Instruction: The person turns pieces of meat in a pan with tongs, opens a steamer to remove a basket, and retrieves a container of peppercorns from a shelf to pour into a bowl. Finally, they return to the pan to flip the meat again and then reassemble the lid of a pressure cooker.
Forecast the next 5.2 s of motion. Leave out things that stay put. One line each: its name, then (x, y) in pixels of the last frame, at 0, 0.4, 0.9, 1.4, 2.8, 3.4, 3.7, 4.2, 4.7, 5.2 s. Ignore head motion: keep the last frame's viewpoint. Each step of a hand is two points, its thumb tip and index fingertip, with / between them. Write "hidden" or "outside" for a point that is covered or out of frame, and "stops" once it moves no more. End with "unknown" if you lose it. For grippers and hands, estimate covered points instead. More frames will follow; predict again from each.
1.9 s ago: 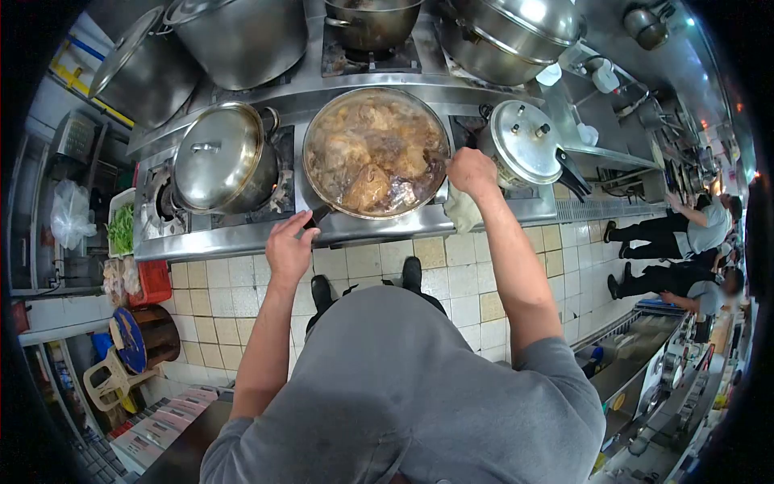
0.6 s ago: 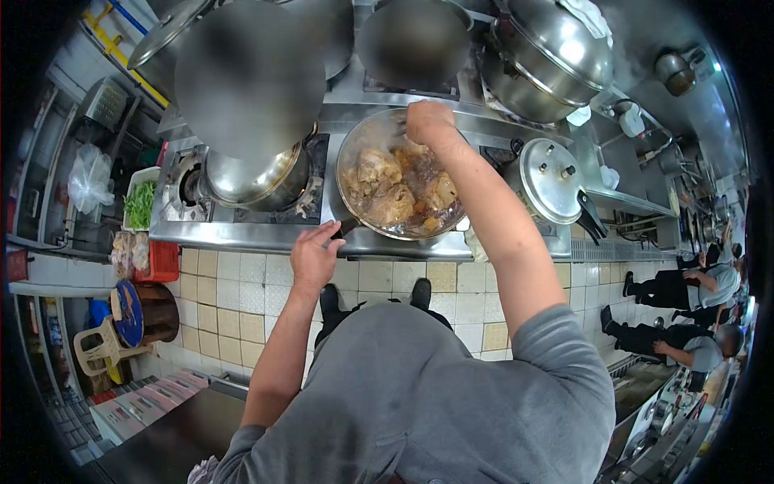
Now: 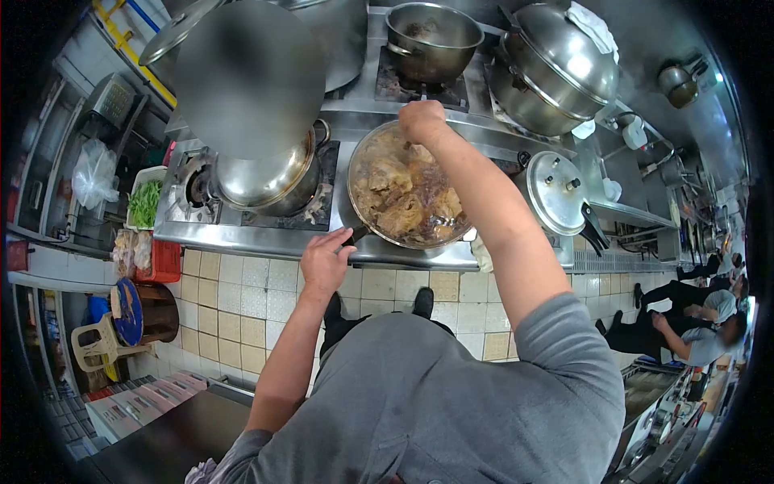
metal tongs: (435, 141) (446, 142) (479, 182) (485, 196) (469, 163) (463, 196) (458, 186) (400, 180) (410, 156) hidden
large browned piece of meat: (417, 154) (419, 150) (444, 160) (448, 173) (440, 170) stops
right hand: (414, 124)/(413, 120) (461, 146)/(465, 140) (492, 192)/(495, 185) (499, 208)/(501, 198) (491, 169)/(491, 167) (480, 215)/(479, 205) (473, 204)/(473, 203) (422, 192)/(422, 193) (431, 170)/(434, 167) (450, 163)/(453, 163)

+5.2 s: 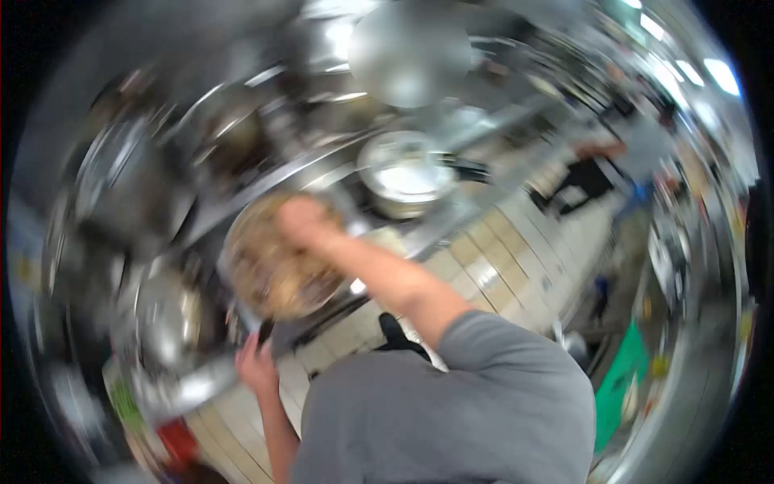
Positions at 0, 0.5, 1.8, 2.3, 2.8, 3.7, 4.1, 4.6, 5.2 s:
metal tongs: hidden hidden (247, 230) (256, 227) (265, 224) (276, 247) (246, 223) (258, 218) (262, 230)
right hand: (290, 221)/(294, 218) (292, 224)/(296, 220) (258, 218)/(259, 209) (249, 238)/(247, 230) (280, 226)/(284, 223) (295, 252)/(298, 248) (256, 218)/(258, 209) (259, 207)/(263, 201) (281, 229)/(283, 220)

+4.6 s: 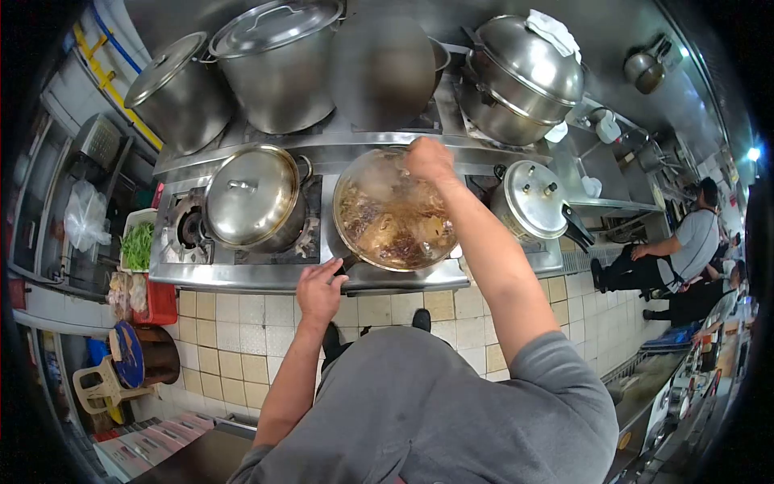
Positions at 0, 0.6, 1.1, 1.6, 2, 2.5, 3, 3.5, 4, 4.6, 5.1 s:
metal tongs: (403, 166) (400, 178) (374, 185) (407, 191) (413, 204) (402, 198) (443, 233) (433, 247) (428, 250) (378, 240) (391, 227)
right hand: (412, 157)/(415, 154) (419, 187)/(423, 180) (388, 187)/(391, 179) (417, 200)/(421, 200) (424, 217)/(430, 218) (416, 207)/(416, 206) (462, 245)/(466, 244) (447, 260)/(447, 261) (442, 256)/(444, 251) (396, 251)/(396, 246) (410, 240)/(411, 238)

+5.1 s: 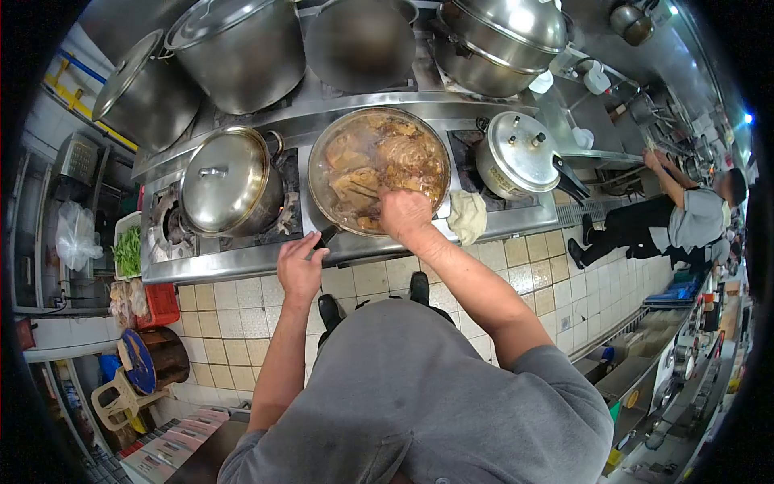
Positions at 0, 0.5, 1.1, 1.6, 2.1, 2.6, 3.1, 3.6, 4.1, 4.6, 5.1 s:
metal tongs: (366, 192) (415, 197) (484, 216) (579, 261) (590, 167) (567, 161) (575, 158) (617, 160) (587, 156) (606, 149) (624, 160)
pressure cooker lid with black handle: (525, 150) (525, 150) (525, 150) (525, 150) (525, 151) (510, 151) (509, 143) (581, 132) (557, 130) (563, 126) (584, 126)
pressure cooker pot: (508, 169) (508, 169) (508, 169) (508, 169) (518, 173) (518, 168) (524, 158) (536, 152) (576, 147) stops
tan rubber gasket ring: hidden hidden hidden hidden hidden hidden hidden (518, 153) (518, 153) (526, 144) (553, 134)
left hand: (324, 249)/(317, 231) (326, 249)/(318, 231) (414, 246)/(408, 234) (669, 363)/(675, 352) (565, 259)/(562, 252) (573, 197)/(573, 193) (559, 201)/(555, 208) (552, 206)/(548, 214) (570, 173)/(562, 162) (562, 122)/(558, 124) (595, 106)/(589, 106)
right hand: (389, 204)/(389, 202) (427, 213)/(433, 203) (489, 234)/(491, 227) (564, 268)/(564, 276) (588, 191)/(598, 186) (574, 191)/(577, 177) (580, 184)/(585, 174) (608, 176)/(618, 177) (585, 166)/(590, 166) (598, 166)/(601, 163) (619, 176)/(615, 168)

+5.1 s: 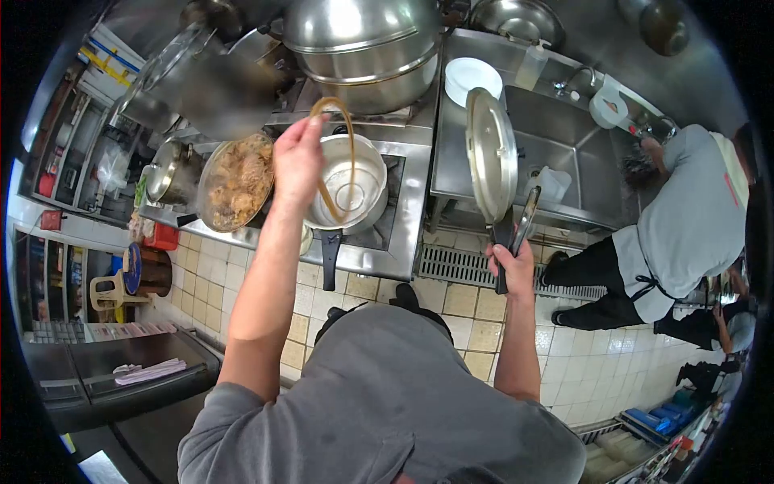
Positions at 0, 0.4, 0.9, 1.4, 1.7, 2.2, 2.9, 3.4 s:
metal tongs: (526, 219) (509, 232) (501, 238) (496, 246) (492, 251) (486, 243) hidden hidden
pressure cooker lid with black handle: (491, 155) (478, 160) (463, 163) (446, 178) (441, 185) (437, 184) (434, 194) (441, 197)
tan rubber gasket ring: (333, 161) (476, 88) (463, 165) (446, 182) (435, 176) (426, 178) (438, 195) (443, 201)
left hand: (316, 116)/(330, 116) (469, 135)/(472, 124) (474, 231)/(482, 214) (370, 168)/(386, 173) (359, 141)/(368, 142) (373, 144)/(374, 141) (464, 138)/(474, 120) (451, 145)/(473, 137)
right hand: (494, 244)/(500, 228) (491, 254)/(482, 248) (494, 256)/(474, 252) (497, 271)/(477, 279) (493, 270)/(474, 282) (485, 262)/(470, 276) (484, 270)/(462, 277) (486, 274)/(467, 280)

